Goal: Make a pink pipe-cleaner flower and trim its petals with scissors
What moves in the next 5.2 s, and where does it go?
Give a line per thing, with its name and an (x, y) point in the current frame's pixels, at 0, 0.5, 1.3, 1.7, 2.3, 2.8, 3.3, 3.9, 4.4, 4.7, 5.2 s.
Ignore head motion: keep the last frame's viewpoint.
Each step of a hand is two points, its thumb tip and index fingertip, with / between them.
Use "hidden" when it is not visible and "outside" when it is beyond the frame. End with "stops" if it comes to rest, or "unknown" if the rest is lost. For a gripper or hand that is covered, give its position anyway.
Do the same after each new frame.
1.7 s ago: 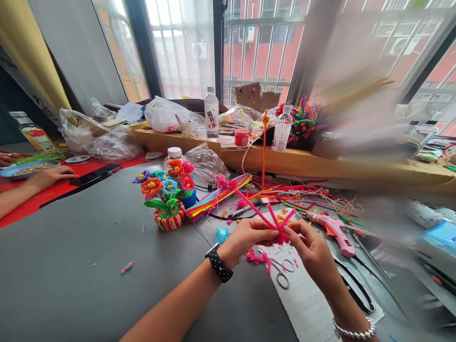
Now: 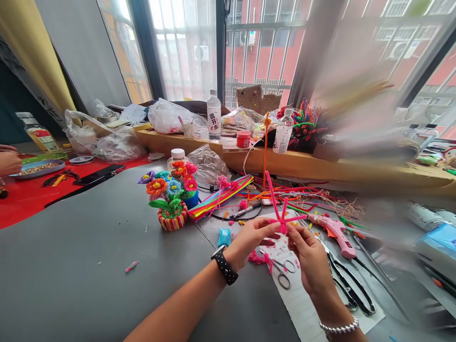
pink pipe-cleaner flower: (283, 224) (280, 231) (282, 234) (281, 230) (281, 231) (278, 231) (279, 230) (279, 233) (278, 234) (279, 235) (282, 235)
left hand: (281, 225)/(283, 226) (281, 228)/(283, 232) (285, 233)/(275, 224) (282, 230)/(275, 220) (282, 229)/(273, 220) (278, 224)/(273, 219) (279, 226)/(271, 220) (280, 231)/(273, 222) (283, 233)/(268, 222) (285, 235)/(268, 220) (281, 236)/(275, 224)
right hand: (289, 226)/(286, 231) (291, 226)/(292, 226) (289, 228)/(294, 226) (290, 235)/(285, 231) (291, 236)/(287, 232) (288, 237)/(282, 234) (286, 233)/(283, 227) (286, 234)/(282, 231) (284, 231)/(282, 234) (284, 230)/(285, 236) (293, 234)/(288, 225)

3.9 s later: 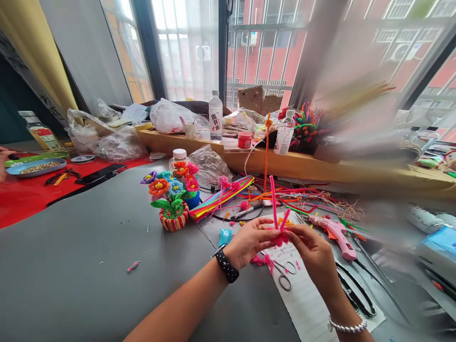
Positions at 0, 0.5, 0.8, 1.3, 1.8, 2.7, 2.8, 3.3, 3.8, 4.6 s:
left hand: (282, 231)/(275, 222) (285, 234)/(270, 223) (287, 236)/(270, 221) (283, 236)/(276, 224) (283, 234)/(272, 222) (284, 239)/(272, 224) (285, 235)/(276, 226) (284, 230)/(279, 233) (283, 225)/(283, 232) (277, 223)/(280, 229)

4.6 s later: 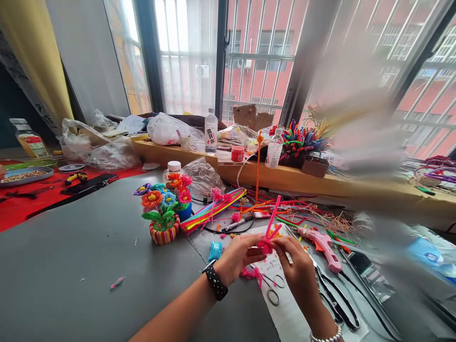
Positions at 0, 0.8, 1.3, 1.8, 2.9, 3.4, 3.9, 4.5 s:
left hand: (265, 236)/(268, 243) (274, 252)/(271, 250) (269, 241)/(263, 241) (270, 244)/(259, 235) (268, 243)/(256, 234) (271, 243)/(258, 232) (268, 242)/(256, 233) (267, 242)/(255, 234)
right hand: (276, 245)/(270, 244) (274, 242)/(271, 248) (271, 248)/(270, 248) (271, 244)/(271, 251) (271, 248)/(269, 248) (273, 245)/(269, 254) (272, 248)/(270, 249) (274, 251)/(268, 244)

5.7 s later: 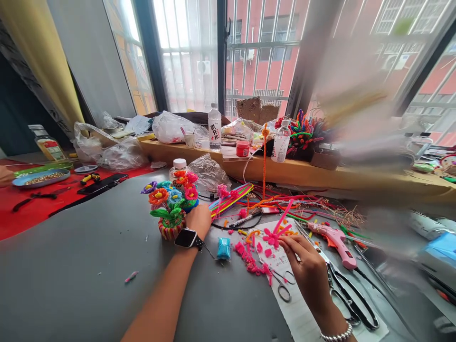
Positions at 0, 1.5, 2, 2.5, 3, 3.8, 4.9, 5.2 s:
bundle of multicolored pipe cleaners: (224, 203) (241, 197) (239, 198) (244, 196) (236, 199) (233, 204) (230, 210) (230, 210)
left hand: (209, 210)/(211, 211) (242, 204)/(242, 207) (238, 198)/(248, 210) (252, 212)/(248, 208) (244, 208)/(243, 210) (235, 196)/(240, 212) (258, 212)/(261, 216) (281, 236)/(276, 239)

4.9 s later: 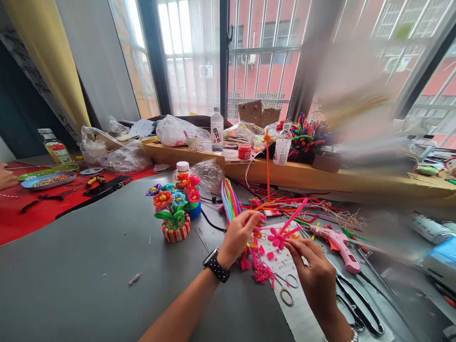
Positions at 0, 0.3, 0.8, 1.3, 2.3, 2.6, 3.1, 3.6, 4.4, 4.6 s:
left hand: (260, 215)/(263, 219) (284, 239)/(278, 241) (279, 232)/(280, 245) (288, 246)/(285, 242) (285, 241)/(284, 239) (284, 239)/(281, 241) (287, 241)/(282, 248) (284, 237)/(284, 243) (286, 243)/(284, 246) (283, 242)/(282, 244)
right hand: (289, 247)/(285, 241) (287, 250)/(281, 243) (285, 244)/(283, 243) (291, 241)/(290, 240) (292, 242)/(292, 239) (290, 242)/(294, 237) (292, 247)/(296, 239) (293, 251)/(285, 244) (288, 245)/(289, 247) (292, 245)/(289, 246)

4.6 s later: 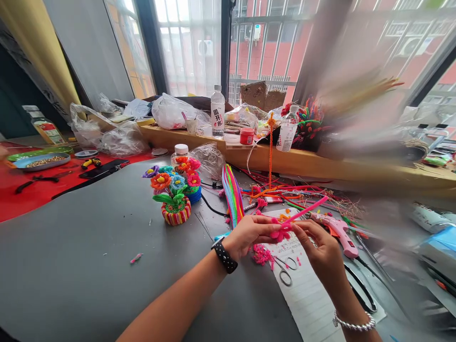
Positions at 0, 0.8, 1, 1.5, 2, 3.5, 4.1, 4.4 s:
left hand: (285, 227)/(283, 229) (287, 231)/(280, 233) (288, 230)/(282, 232) (288, 229)/(281, 231) (279, 228)/(284, 230) (286, 228)/(284, 230) (287, 228)/(281, 215) (284, 222)/(276, 212)
right hand: (294, 230)/(290, 231) (299, 238)/(285, 231) (299, 239)/(287, 231) (297, 239)/(287, 231) (293, 231)/(288, 228) (288, 229)/(285, 235) (289, 229)/(285, 232) (284, 230)/(279, 228)

